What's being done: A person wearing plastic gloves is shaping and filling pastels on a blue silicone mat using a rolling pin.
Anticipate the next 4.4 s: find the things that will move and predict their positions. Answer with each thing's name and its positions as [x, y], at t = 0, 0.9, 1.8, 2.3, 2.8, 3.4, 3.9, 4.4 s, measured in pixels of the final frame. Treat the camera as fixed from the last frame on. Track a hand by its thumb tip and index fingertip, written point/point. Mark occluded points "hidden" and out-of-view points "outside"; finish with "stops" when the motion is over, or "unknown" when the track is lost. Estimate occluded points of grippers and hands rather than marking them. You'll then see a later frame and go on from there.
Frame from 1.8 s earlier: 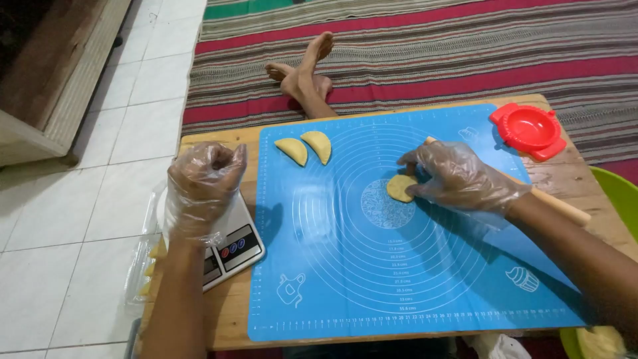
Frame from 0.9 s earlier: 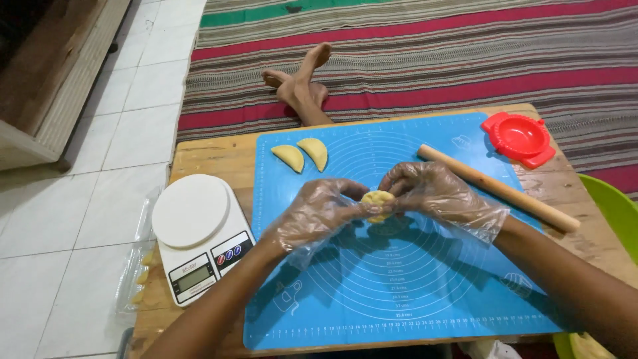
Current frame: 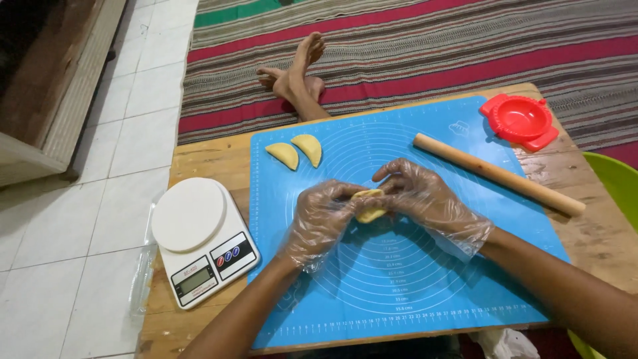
small piece of yellow dough: [369, 204] [368, 197] [362, 191] [369, 195] [369, 202] [367, 205] [367, 207] [369, 202]
left hand: [371, 199]/[367, 191] [365, 194]/[363, 189] [365, 198]/[352, 167] [368, 199]/[364, 183] [365, 189]/[360, 198] stops
right hand: [375, 206]/[376, 177] [383, 198]/[377, 199] [376, 203]/[373, 166] [378, 197]/[377, 191] [374, 208]/[374, 204] [366, 215]/[369, 202] [373, 198]/[377, 206] [381, 193]/[384, 205]

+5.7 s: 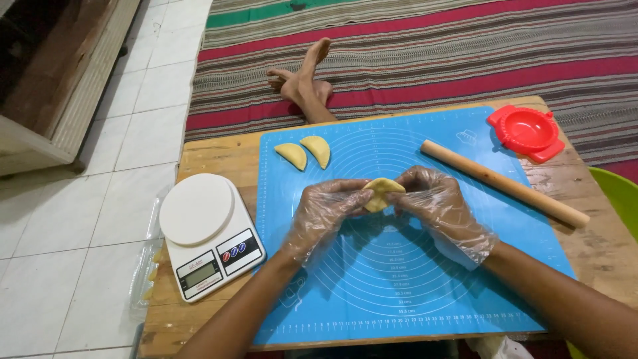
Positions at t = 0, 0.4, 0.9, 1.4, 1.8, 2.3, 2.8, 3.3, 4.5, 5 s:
small piece of yellow dough: [381, 193] [378, 188] [370, 196] [373, 198] [367, 188] [380, 195] [382, 201] [385, 201] [379, 204] [386, 187]
left hand: [373, 194]/[366, 180] [382, 193]/[368, 177] [368, 196]/[361, 184] [368, 193]/[362, 182] [356, 187]/[353, 172] [388, 205]/[374, 188] [374, 196]/[372, 186] [384, 199]/[376, 190] [382, 203]/[373, 194] [378, 191]/[373, 194]
right hand: [387, 197]/[395, 188] [382, 195]/[385, 187] [381, 210]/[381, 192] [383, 203]/[384, 188] [384, 201]/[385, 185] [384, 200]/[392, 187] [383, 212]/[379, 190] [381, 205]/[379, 189] [388, 204]/[376, 193] [381, 201]/[389, 182]

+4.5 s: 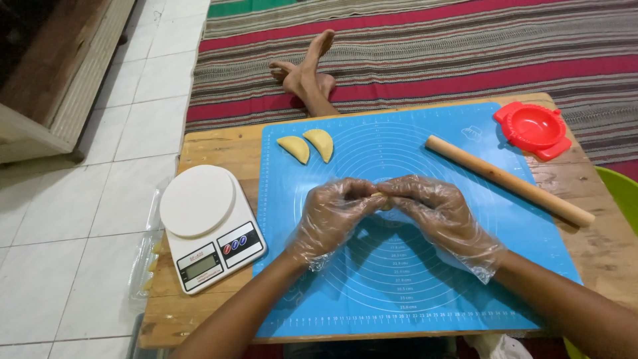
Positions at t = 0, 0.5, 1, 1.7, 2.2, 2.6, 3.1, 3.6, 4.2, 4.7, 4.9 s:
small piece of yellow dough: [383, 200] [391, 183] [381, 187] [388, 190] [374, 193] [377, 204] [371, 191] [377, 186] [376, 187] [376, 204] [378, 186]
left hand: [386, 200]/[377, 190] [383, 187]/[377, 190] [387, 194]/[380, 175] [377, 184]/[378, 190] [380, 198]/[374, 182] [378, 196]/[377, 192] [380, 201]/[373, 182] [379, 188]/[374, 173] [377, 195]/[377, 180] [383, 198]/[371, 190] [376, 178]/[368, 162]
right hand: [392, 200]/[380, 190] [384, 198]/[394, 178] [387, 197]/[393, 181] [399, 193]/[399, 181] [382, 208]/[377, 191] [389, 202]/[380, 190] [381, 207]/[379, 194] [386, 199]/[387, 183] [384, 191]/[385, 183] [383, 198]/[380, 189] [371, 205]/[383, 171]

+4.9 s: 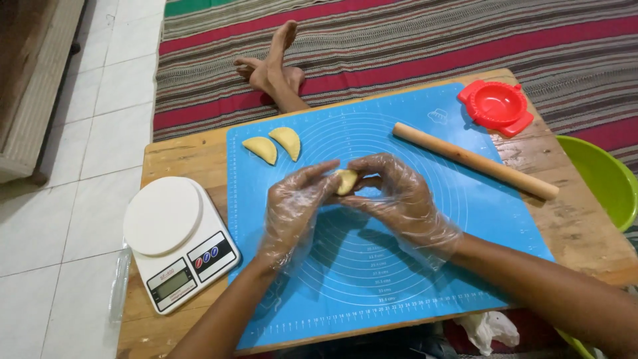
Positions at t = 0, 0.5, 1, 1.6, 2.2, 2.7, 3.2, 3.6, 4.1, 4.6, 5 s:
left hand: [343, 174]/[334, 158] [351, 188]/[349, 182] [341, 192]/[339, 172] [345, 181]/[337, 175] [343, 188]/[338, 172] [354, 196]/[344, 181] [348, 202]/[339, 182] [350, 191]/[337, 170] [351, 192]/[345, 177] [343, 183]/[343, 169] [340, 185]/[339, 174]
right hand: [341, 202]/[349, 166] [358, 191]/[351, 186] [357, 180]/[352, 169] [345, 197]/[345, 188] [349, 202]/[348, 168] [353, 197]/[346, 183] [352, 198]/[354, 185] [337, 206]/[338, 170] [351, 194]/[342, 181] [358, 181]/[347, 173] [356, 194]/[350, 184]

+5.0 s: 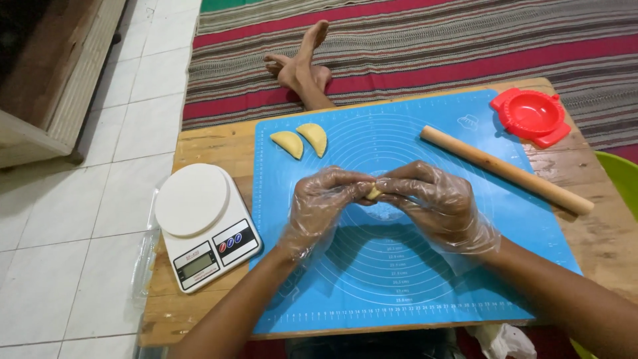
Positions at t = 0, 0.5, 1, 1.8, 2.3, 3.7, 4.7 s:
small piece of yellow dough: [373, 192] [375, 183] [377, 174] [376, 192] [377, 193] [367, 181] [373, 184]
left hand: [368, 185]/[368, 175] [371, 187]/[369, 180] [368, 181]/[367, 163] [369, 188]/[369, 170] [373, 191]/[367, 171] [385, 188]/[373, 168] [368, 177]/[367, 175]
right hand: [384, 195]/[379, 185] [385, 190]/[381, 183] [387, 185]/[391, 164] [379, 193]/[383, 167] [383, 191]/[379, 181] [372, 193]/[374, 162] [372, 197]/[370, 174]

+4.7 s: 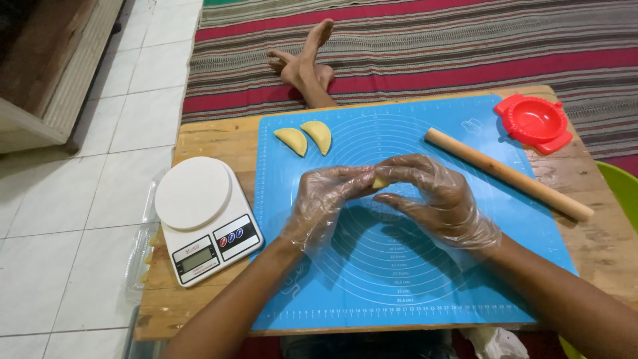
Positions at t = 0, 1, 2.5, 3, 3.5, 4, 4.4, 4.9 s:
small piece of yellow dough: [379, 182] [383, 186] hidden hidden hidden [391, 196] stops
wooden rolling pin: [509, 175] [509, 175] [509, 175] [509, 175] [509, 175] [509, 175] [510, 166] [417, 190]
left hand: [373, 174]/[372, 172] [380, 179]/[375, 173] [375, 173]/[377, 180] [346, 155]/[341, 170] [349, 156]/[339, 177] [338, 157]/[336, 157] [326, 154]/[325, 157] [372, 185]/[374, 168]
right hand: [377, 194]/[377, 171] [379, 190]/[380, 170] [381, 188]/[381, 175] [395, 200]/[384, 185] [393, 202]/[382, 192] [483, 175]/[498, 152] [501, 173]/[492, 155] [413, 203]/[404, 177]

